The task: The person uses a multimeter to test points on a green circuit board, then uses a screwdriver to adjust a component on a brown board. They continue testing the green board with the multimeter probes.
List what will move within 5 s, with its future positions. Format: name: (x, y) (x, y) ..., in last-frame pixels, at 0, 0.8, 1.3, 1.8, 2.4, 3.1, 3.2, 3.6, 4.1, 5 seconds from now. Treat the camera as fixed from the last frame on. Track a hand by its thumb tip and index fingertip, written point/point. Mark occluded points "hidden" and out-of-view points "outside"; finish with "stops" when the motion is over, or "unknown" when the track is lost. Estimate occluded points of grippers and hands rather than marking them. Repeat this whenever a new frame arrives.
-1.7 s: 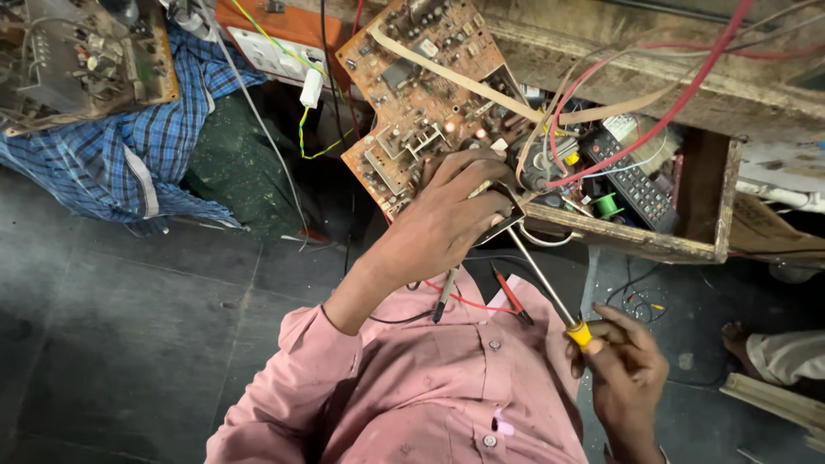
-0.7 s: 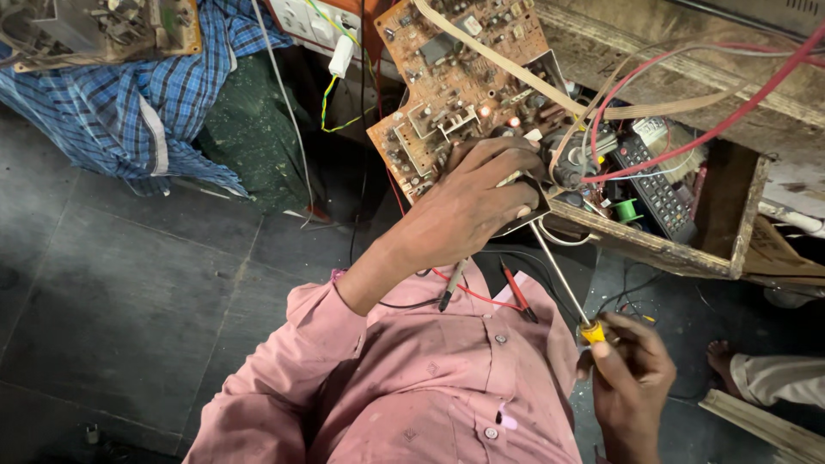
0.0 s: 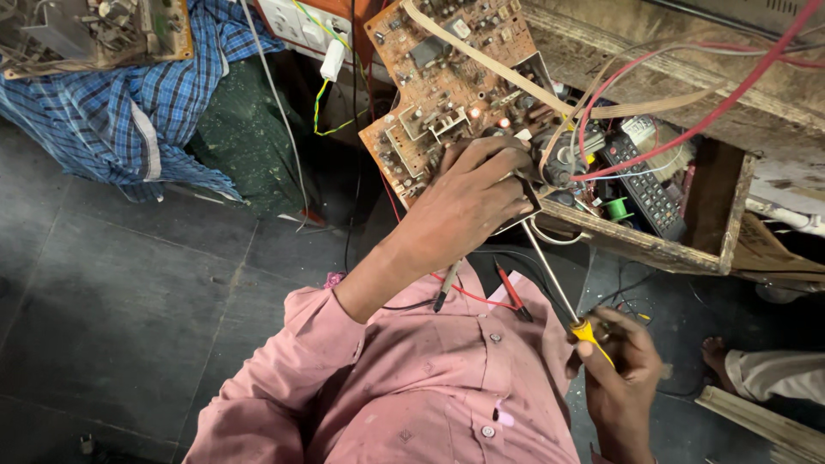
yellow-handled screwdriver: (575, 320) (660, 319) (778, 158) stops
large brown and green circuit board: (460, 97) (475, 102) (487, 90) (491, 83) (494, 77) (493, 71) (491, 71) (495, 71) (503, 68) (504, 64)
left hand: (526, 216)/(519, 200) (532, 224)/(530, 209) (532, 218)/(537, 203) (541, 208)/(548, 191) (541, 204)/(551, 187) (540, 199)/(548, 184) (538, 199)/(548, 184) (543, 198)/(551, 183) (546, 191)/(552, 177) (549, 184)/(551, 173)
right hand: (591, 349)/(598, 315) (647, 341)/(670, 332) (665, 236)/(671, 226) (548, 217)/(535, 228) (547, 220)/(550, 217) (542, 211)/(546, 214) (545, 214)/(551, 211) (546, 211)/(549, 212) (555, 203)/(552, 200) (559, 197)/(563, 199)

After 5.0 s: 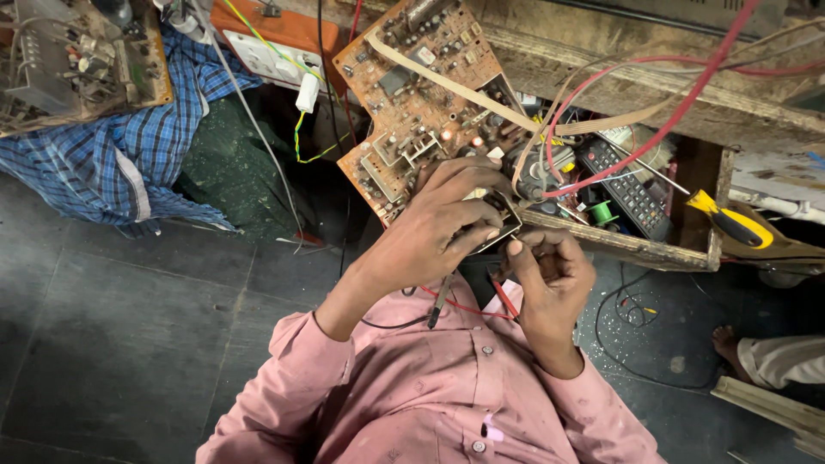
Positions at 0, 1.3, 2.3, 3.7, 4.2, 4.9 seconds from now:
large brown and green circuit board: (436, 113) (398, 181) (491, 187) (445, 196) (441, 202) (437, 206)
left hand: (496, 235)/(498, 223) (420, 265)/(442, 230) (402, 155)/(424, 140) (378, 188)/(401, 178) (375, 191)/(400, 177) (372, 196)/(391, 183)
right hand: (514, 242)/(520, 243) (770, 142)/(773, 134) (571, 194)/(588, 173) outside outside (722, 234)/(733, 235)

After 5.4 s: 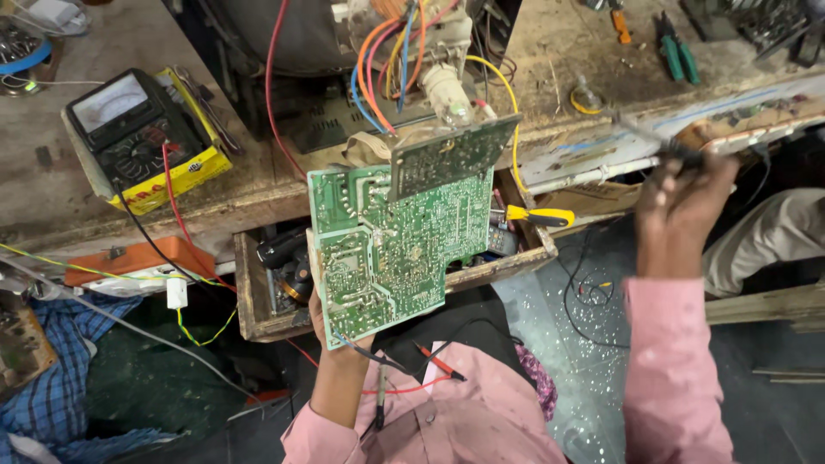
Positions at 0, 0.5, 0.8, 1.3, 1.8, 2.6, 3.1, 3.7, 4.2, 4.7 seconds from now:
large brown and green circuit board: (393, 245) (402, 237) (413, 222) (411, 222) (412, 220) (412, 220) (414, 220) (417, 218) (421, 215) (423, 213)
black-handled soldering iron: (670, 148) (621, 217) (514, 269) (445, 255) (446, 267) (433, 283) (433, 284) (438, 283) (447, 270) (448, 264)
left hand: (321, 274)/(335, 244) (329, 269)/(344, 241) (336, 258)/(350, 229) (330, 251)/(347, 218) (329, 246)/(349, 215) (331, 250)/(351, 218) (334, 251)/(356, 220) (340, 250)/(358, 218) (344, 246)/(362, 216) (348, 243)/(365, 216)
right hand: (720, 147)/(699, 154) (655, 214)/(627, 214) (566, 279)/(549, 263) (487, 264)/(468, 246) (475, 288)/(470, 259) (462, 309)/(460, 284) (462, 308)/(458, 286) (467, 310)/(461, 282) (479, 293)/(475, 266) (482, 286)/(478, 258)

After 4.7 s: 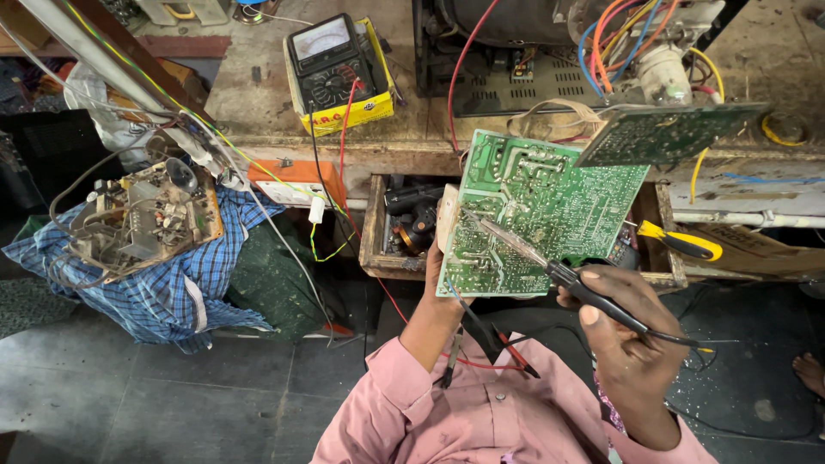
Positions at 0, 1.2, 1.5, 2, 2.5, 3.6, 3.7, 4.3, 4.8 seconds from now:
large brown and green circuit board: (531, 214) (513, 227) (506, 229) (504, 231) (527, 219) (538, 211) stops
black-handled soldering iron: (554, 271) (795, 264) (792, 207) outside hidden (565, 256) (567, 256) (564, 260) (563, 262)
left hand: (447, 222)/(471, 201) (436, 231)/(456, 208) (434, 232)/(453, 209) (429, 233)/(449, 211) (439, 237)/(462, 220) (455, 225)/(479, 216) stops
right hand: (587, 304)/(591, 274) outside outside outside outside (610, 276)/(601, 257) (610, 277)/(601, 258) (603, 282)/(594, 263) (602, 285)/(595, 264)

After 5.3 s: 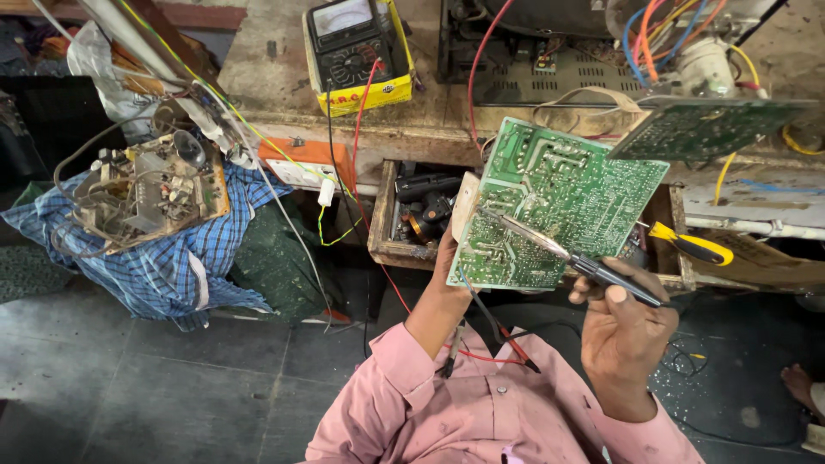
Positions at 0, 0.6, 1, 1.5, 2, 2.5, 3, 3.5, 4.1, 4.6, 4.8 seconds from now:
large brown and green circuit board: (549, 206) (536, 210) (533, 211) (534, 211) (533, 212) (534, 211) (536, 211) (509, 220) (505, 221) (536, 210) (538, 209)
black-handled soldering iron: (576, 262) (564, 260) (566, 262) (565, 263) (568, 260) (569, 261) (577, 263) outside outside (745, 224) (698, 231)
left hand: (462, 211)/(487, 200) (456, 226)/(465, 208) (448, 215)/(470, 205) (449, 216)/(470, 206) (450, 213)/(472, 205) (449, 211)/(470, 200) (450, 208)/(476, 196) (435, 213)/(461, 197) (431, 216)/(457, 201) (452, 212)/(479, 200) (458, 213)/(485, 200)
right hand: (617, 288)/(612, 266) (603, 290)/(604, 262) (603, 290)/(602, 265) (603, 292)/(601, 268) (609, 285)/(603, 261) (610, 285)/(602, 262) (629, 289)/(613, 262) outside outside (795, 216)/(804, 204) (781, 261)/(784, 249)

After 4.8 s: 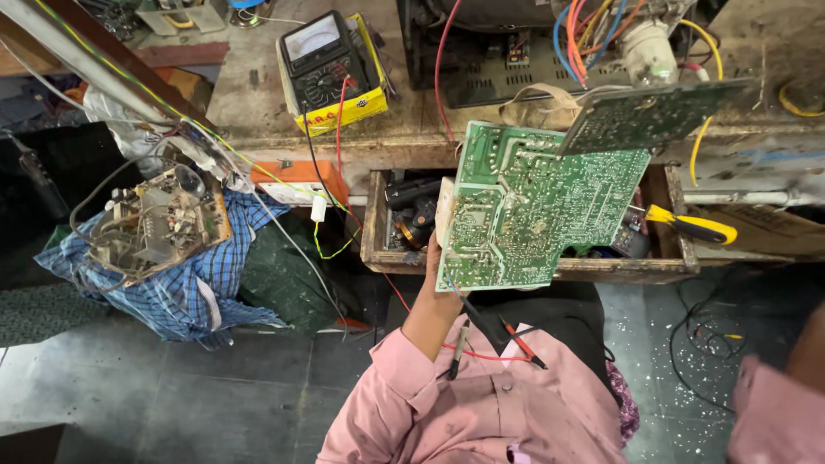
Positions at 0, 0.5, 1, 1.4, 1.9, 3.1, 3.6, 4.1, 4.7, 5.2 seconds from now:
black-handled soldering iron: (705, 217) (579, 249) (578, 243) (576, 238) (575, 236) (563, 254) (574, 235) (565, 256) (559, 263) (549, 274)
right hand: (808, 240)/(810, 226) (628, 274)/(625, 250) (618, 267)/(617, 242) (618, 263)/(616, 240) (618, 258)/(611, 234) (594, 283)/(599, 256) (620, 252)/(608, 231) (600, 282)/(606, 253) (589, 293)/(594, 275) (573, 310)/(585, 281)

